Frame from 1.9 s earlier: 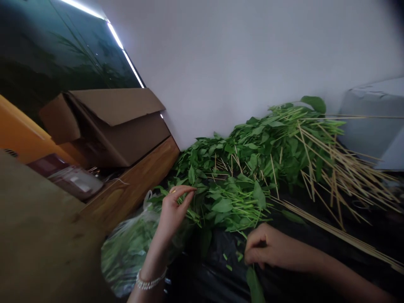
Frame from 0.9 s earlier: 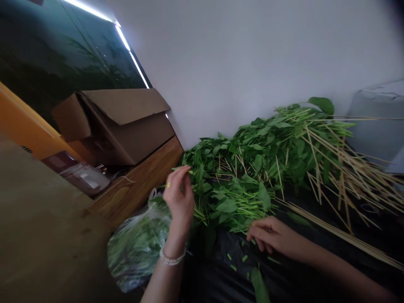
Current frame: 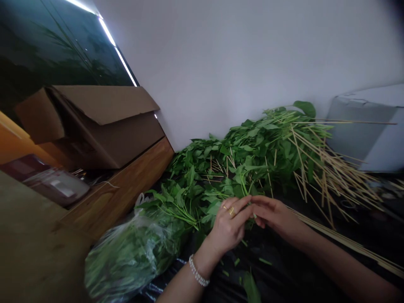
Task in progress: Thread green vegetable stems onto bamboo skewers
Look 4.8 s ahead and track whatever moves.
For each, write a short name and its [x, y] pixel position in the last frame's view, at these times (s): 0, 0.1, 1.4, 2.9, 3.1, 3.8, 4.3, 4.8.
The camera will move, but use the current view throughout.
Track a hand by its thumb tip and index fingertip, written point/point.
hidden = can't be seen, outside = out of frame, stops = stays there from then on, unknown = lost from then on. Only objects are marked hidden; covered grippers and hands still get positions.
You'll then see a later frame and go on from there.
leafy green vegetable stem: [242, 185] [242, 185] [221, 193] [234, 196] [235, 200] [234, 200] [232, 200] hidden
single green leaf: hidden hidden hidden hidden hidden hidden [248, 227] [239, 284]
left hand: [242, 217]/[258, 208] [243, 217]/[255, 203] [223, 198]/[228, 193] [232, 203]/[236, 198] [225, 200]/[229, 203] [239, 211]/[246, 203] [241, 212]/[246, 210] [243, 212]/[241, 193]
right hand: [251, 207]/[244, 203] [249, 210]/[244, 204] [256, 206]/[248, 200] [254, 209]/[245, 205] [253, 211]/[247, 216] [252, 208]/[250, 216] [256, 210]/[257, 221] [248, 270]/[235, 272]

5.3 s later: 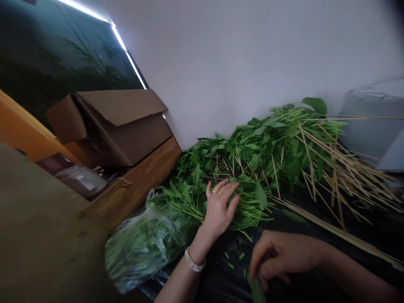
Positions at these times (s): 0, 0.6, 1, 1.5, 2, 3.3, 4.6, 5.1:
leafy green vegetable stem: hidden [178, 188] [186, 165] [259, 173] [263, 185] [245, 191] [238, 190] [241, 194]
left hand: [238, 197]/[240, 186] [190, 194]/[189, 188] [178, 178]/[177, 172] [242, 203]/[249, 194] [249, 210]/[258, 199] [241, 203]/[244, 197] [228, 195]/[234, 196] [239, 201]/[242, 192]
right hand: [263, 277]/[249, 281] [260, 273]/[247, 272] [262, 276]/[247, 272] [254, 201]/[247, 200] [259, 198]/[257, 197] [254, 206]/[249, 206] [257, 210]/[253, 211] [260, 205]/[257, 206]

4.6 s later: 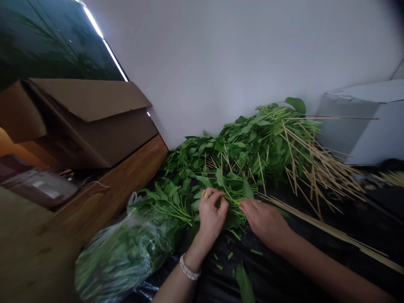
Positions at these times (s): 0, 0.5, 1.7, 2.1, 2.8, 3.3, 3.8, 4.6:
leafy green vegetable stem: hidden hidden hidden hidden [174, 199] [182, 191] [211, 176] [226, 177]
left hand: [217, 195]/[222, 196] [228, 202]/[230, 192] [222, 197]/[225, 189] [216, 194]/[221, 188] [175, 210]/[180, 210] [170, 191]/[173, 190] [220, 188]/[224, 184] [215, 191]/[219, 183]
right hand: [246, 209]/[241, 210] [248, 203]/[245, 204] [240, 215]/[235, 224] [241, 265]/[233, 267] [239, 262]/[234, 263] [240, 262]/[233, 261] [238, 234]/[235, 237] [247, 194]/[245, 201]

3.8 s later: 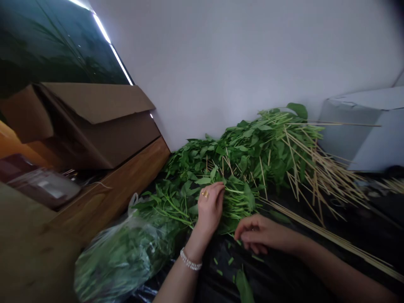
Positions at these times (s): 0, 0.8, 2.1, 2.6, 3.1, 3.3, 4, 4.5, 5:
leafy green vegetable stem: [213, 179] [228, 180] [226, 193] [226, 195] hidden hidden hidden hidden hidden
left hand: [222, 191]/[226, 187] [216, 194]/[220, 187] [243, 214]/[245, 201] [239, 212]/[243, 213] [208, 188]/[214, 186] [194, 187]/[200, 183] [219, 194]/[221, 190] [222, 196]/[225, 191] [222, 199]/[229, 194]
right hand: [240, 239]/[237, 242] [249, 198]/[246, 205] [247, 210]/[248, 221] [244, 212]/[249, 228] [237, 234]/[229, 232] [244, 213]/[235, 210] [247, 208]/[238, 198] [246, 211]/[236, 206] [246, 207]/[242, 204]

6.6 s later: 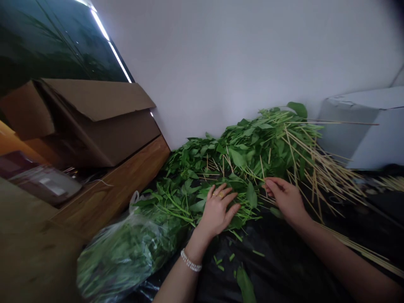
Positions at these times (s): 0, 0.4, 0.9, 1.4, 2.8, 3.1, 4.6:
leafy green vegetable stem: [240, 181] [238, 178] [231, 190] hidden hidden hidden hidden
leafy green vegetable stem: hidden hidden hidden hidden hidden [180, 206] [234, 178]
left hand: [239, 206]/[240, 195] [230, 197]/[233, 190] [228, 197]/[231, 192] [208, 186]/[212, 185] [233, 199]/[238, 200] [237, 204]/[244, 199] [241, 204]/[250, 194]

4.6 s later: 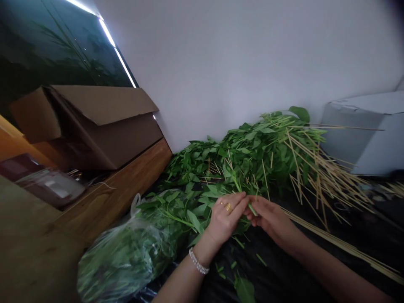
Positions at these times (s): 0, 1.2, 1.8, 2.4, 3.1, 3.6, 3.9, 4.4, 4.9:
leafy green vegetable stem: [236, 183] [227, 189] [225, 189] [229, 187] [234, 198] hidden hidden hidden hidden
left hand: [243, 209]/[252, 200] [229, 199]/[233, 194] [226, 198]/[229, 198] [224, 199]/[226, 195] [231, 205]/[236, 201] [213, 192]/[219, 188] [231, 202]/[231, 193] [208, 191]/[214, 187] [174, 214]/[179, 211]

